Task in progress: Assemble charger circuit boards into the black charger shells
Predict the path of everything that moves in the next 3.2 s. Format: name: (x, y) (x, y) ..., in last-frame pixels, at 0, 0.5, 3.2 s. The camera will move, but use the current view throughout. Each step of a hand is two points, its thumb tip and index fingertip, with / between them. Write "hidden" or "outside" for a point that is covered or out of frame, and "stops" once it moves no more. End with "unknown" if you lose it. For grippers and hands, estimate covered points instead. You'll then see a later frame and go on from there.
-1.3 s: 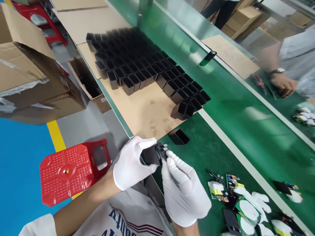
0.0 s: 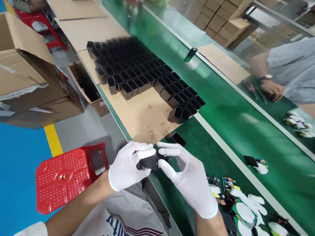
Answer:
black charger shell: (149, 161) (148, 168) (152, 155)
circuit board with black plug cap: (161, 157) (160, 168) hidden
left hand: (146, 162)/(155, 151) (155, 179)/(155, 155) (153, 154)/(158, 139)
right hand: (157, 159)/(159, 153) (158, 175)/(162, 157) (163, 151)/(150, 146)

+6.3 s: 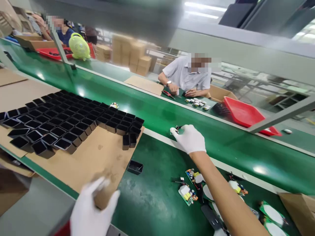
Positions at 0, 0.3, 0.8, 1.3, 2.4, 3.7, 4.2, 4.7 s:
black charger shell: (160, 118) (134, 105) stops
black charger shell: (135, 168) (135, 168) (135, 168) (135, 168) (153, 189) (149, 188) (110, 178) (95, 178)
circuit board with black plug cap: (174, 131) (168, 128) (172, 170) (171, 175) (164, 189) (158, 187) (115, 167) (101, 168)
left hand: (111, 192)/(102, 180) (133, 168)/(127, 160) (146, 178)/(135, 155) (152, 201)/(145, 160) (151, 200)/(158, 172) (152, 198)/(157, 177) (114, 179)/(110, 168) (96, 180)/(97, 170)
right hand: (173, 130)/(181, 130) (163, 125)/(167, 127) (175, 172)/(170, 163) (174, 177)/(172, 163) (163, 198)/(161, 178) (154, 193)/(153, 175) (120, 179)/(114, 173) (102, 181)/(96, 174)

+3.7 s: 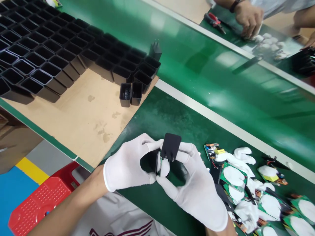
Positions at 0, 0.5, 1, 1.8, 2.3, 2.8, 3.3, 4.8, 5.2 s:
black charger shell: (151, 162) (83, 145) (64, 141) (81, 139) (84, 137) (79, 138) (82, 139) (88, 138) (78, 140)
circuit board with black plug cap: (165, 164) (105, 129) (90, 127) (93, 131) (92, 130) (94, 133) (91, 132) (92, 129) (86, 127)
left hand: (154, 170)/(167, 150) (105, 143)/(94, 130) (84, 139)/(80, 129) (93, 142)/(83, 123) (97, 140)/(87, 124) (94, 143)/(89, 123) (100, 140)/(90, 123) (96, 133)/(91, 124) (87, 135)/(81, 123)
right hand: (158, 169)/(161, 149) (109, 146)/(103, 137) (91, 141)/(82, 132) (92, 138)/(92, 123) (94, 139)/(92, 128) (98, 127)/(85, 110) (95, 132)/(85, 122) (90, 132)/(91, 133) (88, 135)/(80, 128)

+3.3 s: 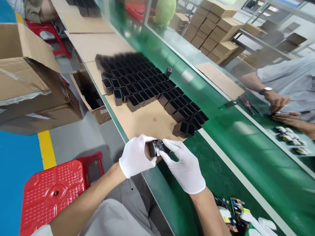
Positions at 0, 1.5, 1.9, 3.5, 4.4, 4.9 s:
black charger shell: (151, 149) (150, 150) (152, 152) (182, 160) (268, 165) (264, 155)
left hand: (154, 155)/(153, 140) (154, 149)/(154, 141) (154, 149)/(156, 140) (143, 145)/(147, 130) (144, 147)/(146, 134) (148, 148)/(146, 137)
right hand: (162, 149)/(161, 141) (158, 148)/(156, 148) (160, 149)/(159, 143) (178, 160)/(171, 150) (236, 153)/(244, 149) (249, 146)/(251, 146)

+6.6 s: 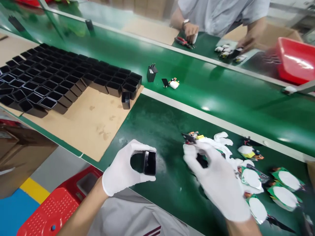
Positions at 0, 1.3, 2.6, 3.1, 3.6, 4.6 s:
black charger shell: (149, 163) (152, 165) hidden hidden (126, 175) (128, 177)
circuit board with black plug cap: (191, 149) (165, 165) hidden hidden hidden (136, 184)
left hand: (153, 175)/(153, 150) (153, 171)/(160, 148) unknown
right hand: (185, 149)/(183, 146) (158, 176)/(163, 149) unknown

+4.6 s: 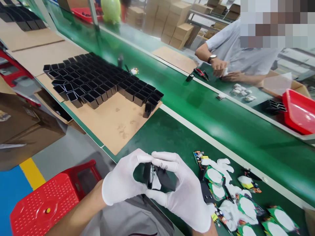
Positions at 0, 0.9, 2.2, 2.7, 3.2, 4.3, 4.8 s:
black charger shell: (146, 174) (158, 182) (156, 182) (153, 180) (143, 174) (119, 136) (119, 136)
circuit board with black plug cap: (157, 178) (180, 192) (169, 189) (165, 184) (147, 173) (117, 131) (116, 129)
left hand: (149, 184)/(157, 163) (161, 194)/(164, 168) (163, 194)/(167, 170) (160, 190)/(164, 170) (153, 179)/(153, 167) (123, 138)/(119, 128) (120, 136)/(119, 128)
right hand: (145, 189)/(153, 162) (180, 216)/(188, 177) (163, 203)/(172, 176) (153, 195)/(162, 167) (153, 174)/(153, 159) (121, 137)/(117, 133) (119, 136)/(115, 130)

